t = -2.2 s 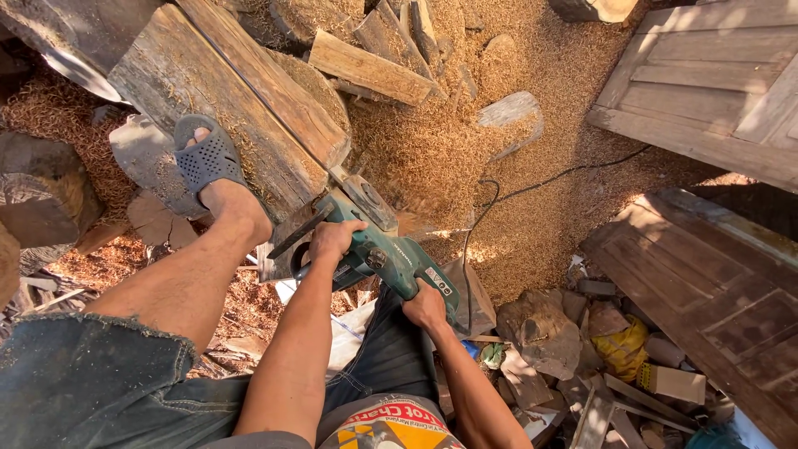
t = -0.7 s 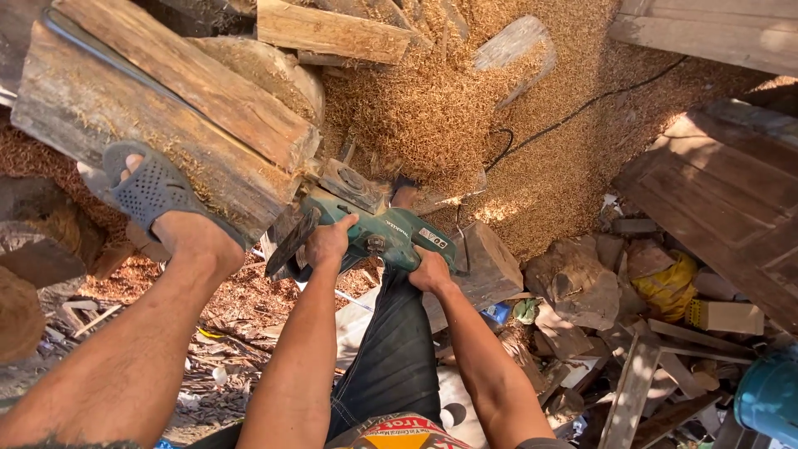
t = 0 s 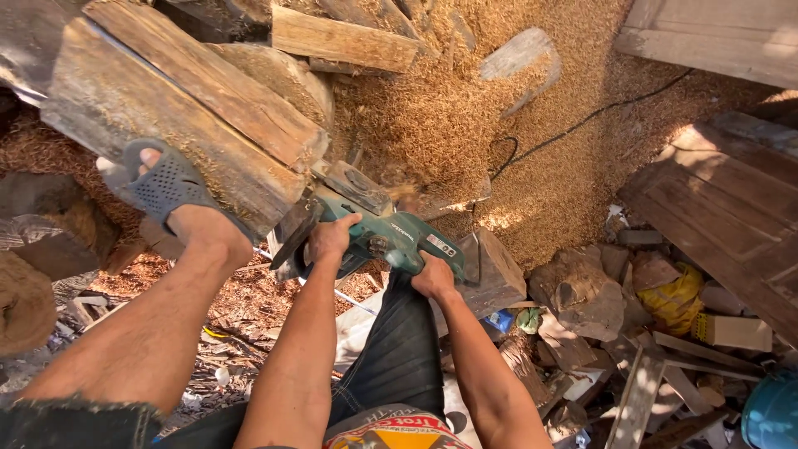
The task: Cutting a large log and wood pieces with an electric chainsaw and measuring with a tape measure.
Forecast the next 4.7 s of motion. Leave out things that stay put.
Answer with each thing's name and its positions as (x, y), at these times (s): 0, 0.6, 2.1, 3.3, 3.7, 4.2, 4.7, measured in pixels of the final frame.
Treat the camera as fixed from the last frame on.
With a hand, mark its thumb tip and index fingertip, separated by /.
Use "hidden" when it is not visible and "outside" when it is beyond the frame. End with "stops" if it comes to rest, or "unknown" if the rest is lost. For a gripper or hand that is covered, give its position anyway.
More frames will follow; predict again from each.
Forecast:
right hand: (416, 274)/(414, 256) (416, 283)/(415, 268) (418, 290)/(417, 273) (419, 258)/(413, 228) (420, 262)/(415, 232) (420, 270)/(416, 255) (422, 274)/(419, 256)

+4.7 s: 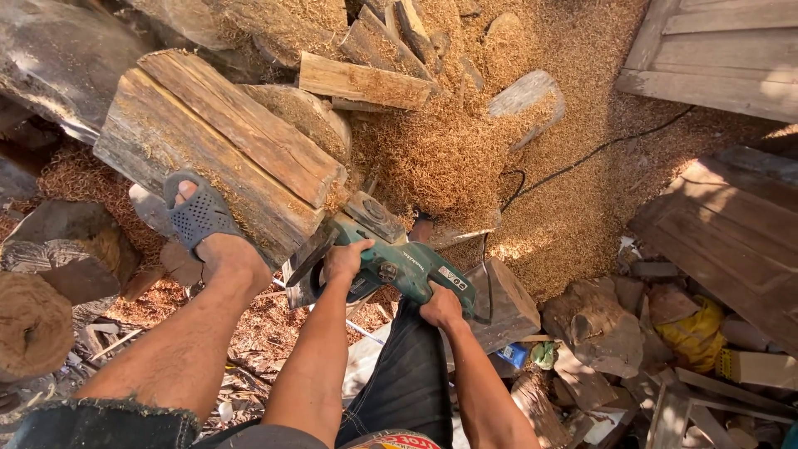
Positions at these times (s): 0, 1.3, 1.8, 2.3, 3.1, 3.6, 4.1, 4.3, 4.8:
green electric chainsaw: (384, 254) (379, 245) (376, 248) (377, 258) (366, 264) (364, 268) stops
left hand: (373, 239)/(355, 257) (370, 236)/(345, 252) (364, 236)/(340, 253) (365, 242)/(354, 262) (341, 272)/(333, 261) (338, 275)/(339, 272) stops
right hand: (428, 303)/(425, 285) (422, 288)/(417, 259) (418, 295)/(414, 266) (405, 305)/(416, 282) (400, 330)/(411, 318) (400, 331)/(412, 322) (403, 331)/(414, 322) (401, 332)/(413, 323) (398, 330)/(410, 315)

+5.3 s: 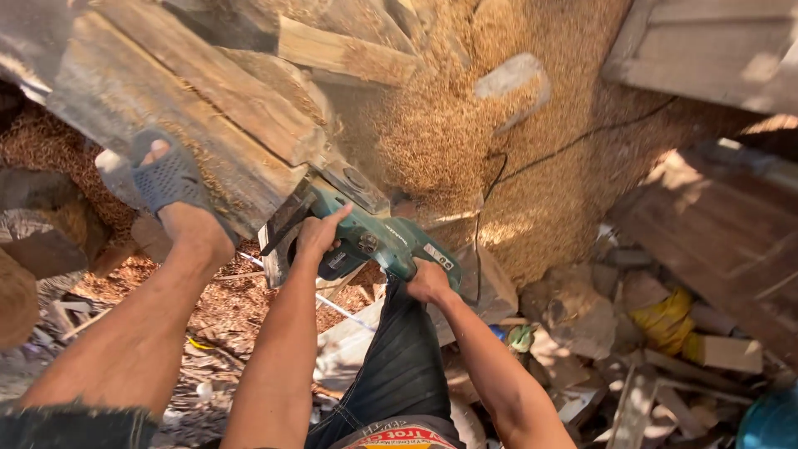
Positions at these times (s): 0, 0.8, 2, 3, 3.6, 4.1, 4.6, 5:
green electric chainsaw: (367, 231) (365, 216) stops
left hand: (349, 208)/(333, 235) (354, 202)/(315, 218) (354, 199)/(315, 218) (363, 201)/(342, 217) (360, 202)/(327, 220) (362, 203)/(337, 222) (356, 199)/(330, 219) (355, 202)/(338, 224)
right hand: (408, 283)/(407, 270) (414, 260)/(405, 243) (413, 263)/(406, 248) (420, 266)/(416, 244) (416, 255)/(411, 233) (417, 255)/(411, 242) (414, 262)/(407, 237) (416, 258)/(408, 236)

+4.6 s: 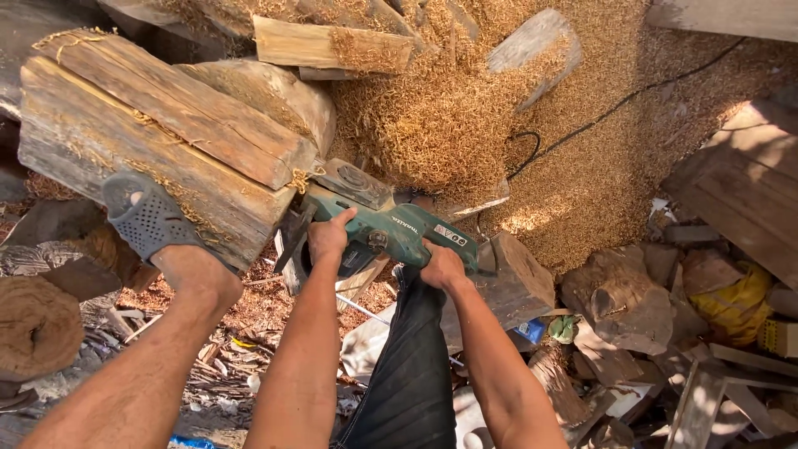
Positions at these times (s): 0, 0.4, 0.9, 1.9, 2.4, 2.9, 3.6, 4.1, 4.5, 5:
green electric chainsaw: (373, 222) (373, 221) (375, 220) (378, 231) (384, 236) (391, 240) (334, 280) (269, 300) (273, 304) (348, 322)
left hand: (354, 208)/(332, 228) (356, 210)/(342, 232) (359, 212)/(349, 235) (360, 214)/(337, 232) (366, 227)/(353, 246) (381, 219)/(375, 246) (325, 273)/(307, 275) (238, 288)/(234, 277) (247, 294)/(242, 280) (319, 316)/(314, 304)
right hand: (427, 268)/(418, 238) (430, 262)/(421, 235) (429, 259)/(423, 244) (428, 276)/(423, 243) (420, 283)/(430, 255) (460, 303)/(457, 286) (390, 355)/(415, 324) (315, 390)/(352, 363) (316, 399)/(354, 375) (392, 408)/(419, 368)

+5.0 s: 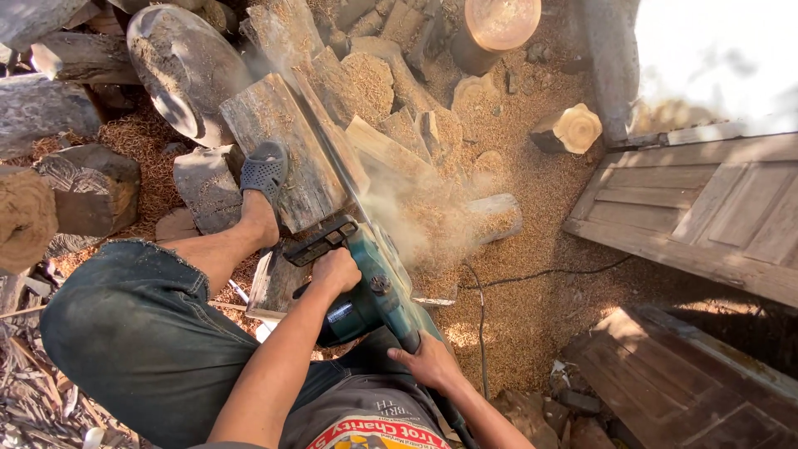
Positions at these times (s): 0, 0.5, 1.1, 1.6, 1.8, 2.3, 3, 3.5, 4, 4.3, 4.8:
green electric chainsaw: (375, 281) (357, 239) (353, 240) (389, 286) (393, 289) (395, 299) (296, 288) (246, 224) (236, 199) (219, 188) (166, 203)
large weathered log block: (284, 150) (284, 150) (284, 150) (284, 150) (284, 150) (284, 150) (284, 150) (287, 123) (267, 134) (257, 141) (268, 136)
left hand: (353, 272)/(346, 267) (333, 231)/(326, 228) (329, 226)/(318, 221) (364, 276)/(358, 273) (369, 283)/(362, 279) (366, 308)/(363, 299) (275, 301)/(267, 296) (227, 241)/(225, 236) (212, 201)/(206, 193) (194, 196)/(178, 183) (238, 185)/(225, 156)
right hand: (388, 351)/(411, 339) (370, 309)/(394, 303) (369, 304)/(394, 297) (413, 363)/(433, 349) (417, 368)/(438, 353) (421, 371)/(439, 340) (357, 253)/(372, 218) (317, 165)/(321, 125) (296, 176)/(304, 139) (277, 171)/(288, 130) (326, 133)/(329, 105)

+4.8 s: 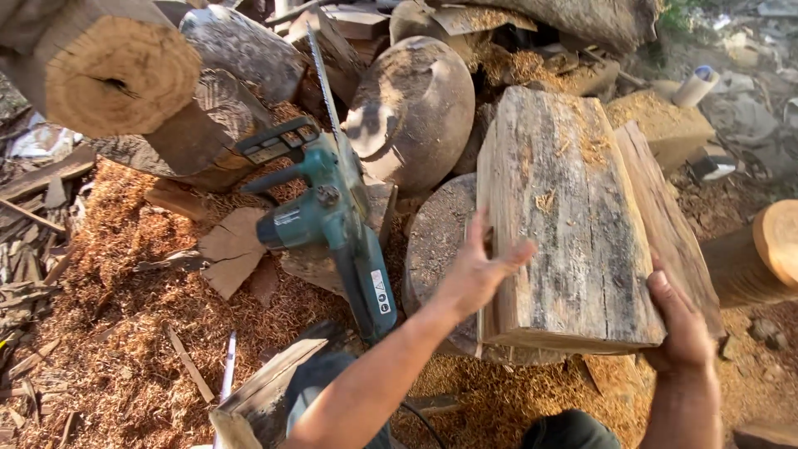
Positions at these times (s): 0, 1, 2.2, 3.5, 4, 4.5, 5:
large weathered log block: (564, 218) (544, 206) (615, 260) (492, 233) (505, 211) (505, 213) (530, 232)
thin wood slab: (667, 224) (667, 224) (604, 270) (643, 221) (659, 182) (691, 345) (726, 418)
left hand: (538, 248)/(478, 197) (504, 243)/(475, 176) (565, 370)/(569, 357) (400, 281)/(399, 261) (438, 286)/(442, 276) (432, 289)/(440, 280) (439, 281)/(438, 276)
right hand: (652, 274)/(654, 244) (576, 262)/(635, 210) (648, 339)/(642, 320) (728, 238)/(734, 202) (751, 193)/(777, 164) (721, 415)/(751, 414) outside

